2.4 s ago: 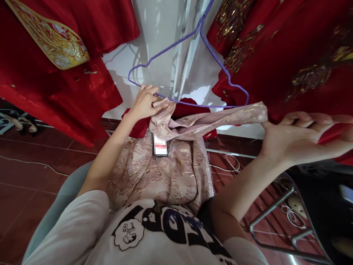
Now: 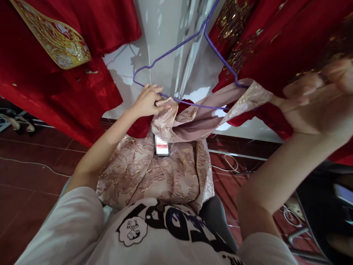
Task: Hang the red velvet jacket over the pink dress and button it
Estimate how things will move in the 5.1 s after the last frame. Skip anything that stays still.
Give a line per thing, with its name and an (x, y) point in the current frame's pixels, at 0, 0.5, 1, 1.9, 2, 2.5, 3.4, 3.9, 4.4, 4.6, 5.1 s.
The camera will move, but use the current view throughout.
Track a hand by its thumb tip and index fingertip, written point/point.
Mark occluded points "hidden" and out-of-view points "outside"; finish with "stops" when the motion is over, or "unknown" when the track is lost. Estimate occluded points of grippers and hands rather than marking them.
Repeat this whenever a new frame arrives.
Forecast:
purple clothes hanger: (199, 68) (210, 65) (209, 63) (202, 63) (202, 65) (199, 65) (200, 63) (201, 59) (204, 36) stops
red velvet jacket: (141, 128) (141, 128) (141, 128) (141, 128) (141, 128) (137, 117) (133, 94) (165, 85) (170, 87) (173, 84) (186, 83)
left hand: (172, 109)/(159, 108) (184, 115)/(172, 114) (154, 93)/(148, 94) (152, 59)/(152, 65) (165, 53)/(161, 65) (144, 101)/(140, 99) (145, 55)/(140, 52) (177, 49)/(174, 62) (176, 58)/(162, 63) (175, 60)/(163, 64) (180, 62)/(175, 73)

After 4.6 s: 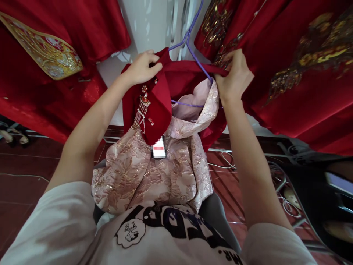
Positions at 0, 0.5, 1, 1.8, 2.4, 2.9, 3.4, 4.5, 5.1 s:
red velvet jacket: (163, 90) (175, 88) (176, 91) (174, 92) (173, 94) (172, 93) (173, 93) (174, 93) (176, 96)
left hand: (164, 66)/(152, 70) (169, 68)/(165, 78) (176, 91)/(177, 82) (167, 102)/(166, 98) (174, 108)/(174, 102) (176, 97)/(176, 99) (176, 103)/(176, 102) (175, 109)/(177, 108) (176, 112)/(179, 107)
right hand: (220, 73)/(222, 65) (204, 88)/(212, 89) (175, 94)/(180, 96) (169, 112)/(173, 101) (172, 105)/(174, 98) (173, 102)/(174, 98) (175, 101)/(176, 96) (172, 105)/(177, 97) (185, 123)/(186, 121)

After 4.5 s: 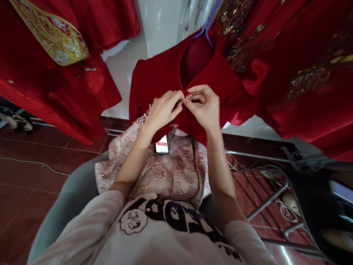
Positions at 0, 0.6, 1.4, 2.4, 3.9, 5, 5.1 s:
left hand: (182, 103)/(185, 102) (183, 107)/(187, 102) (186, 126)/(184, 123) (163, 106)/(162, 100) (158, 107)/(162, 105) unknown
right hand: (180, 99)/(186, 91) (191, 119)/(193, 118) (187, 121)/(193, 116) (181, 136)/(188, 130) (160, 118)/(165, 114) (163, 104)/(162, 101) (163, 104)/(163, 102)

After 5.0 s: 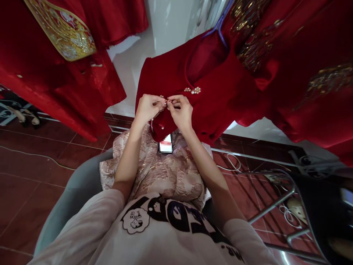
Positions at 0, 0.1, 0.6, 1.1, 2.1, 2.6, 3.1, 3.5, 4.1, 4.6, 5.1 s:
right hand: (169, 102)/(168, 100) (168, 102)/(169, 100) (168, 103)/(168, 101) (169, 104)/(168, 102) (186, 128)/(184, 122) (181, 127)/(182, 123) (182, 125)/(183, 123) (182, 125)/(184, 124) (183, 128)/(184, 127) (174, 127)/(179, 126) (171, 125)/(176, 124)

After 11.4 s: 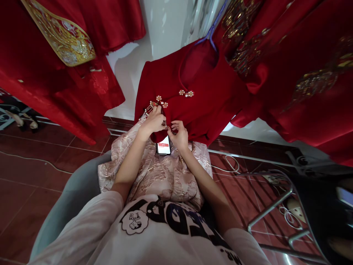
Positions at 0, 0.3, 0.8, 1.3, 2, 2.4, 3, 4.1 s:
red velvet jacket: (189, 90) (189, 90) (190, 90) (190, 90) (189, 90) (190, 90) (191, 91) (194, 82)
left hand: (164, 127)/(163, 125) (165, 125)/(166, 125) (167, 124)/(168, 124) (164, 100)/(167, 101) (168, 103)/(165, 107) (189, 90)/(188, 86) (189, 99)/(190, 97) (179, 85)/(173, 86)
right hand: (170, 129)/(171, 124) (171, 127)/(172, 123) (172, 126)/(174, 123) (174, 129)/(173, 127) (173, 130)/(173, 128) (174, 131)/(175, 129) (173, 131)/(174, 128) (193, 84)/(207, 71)

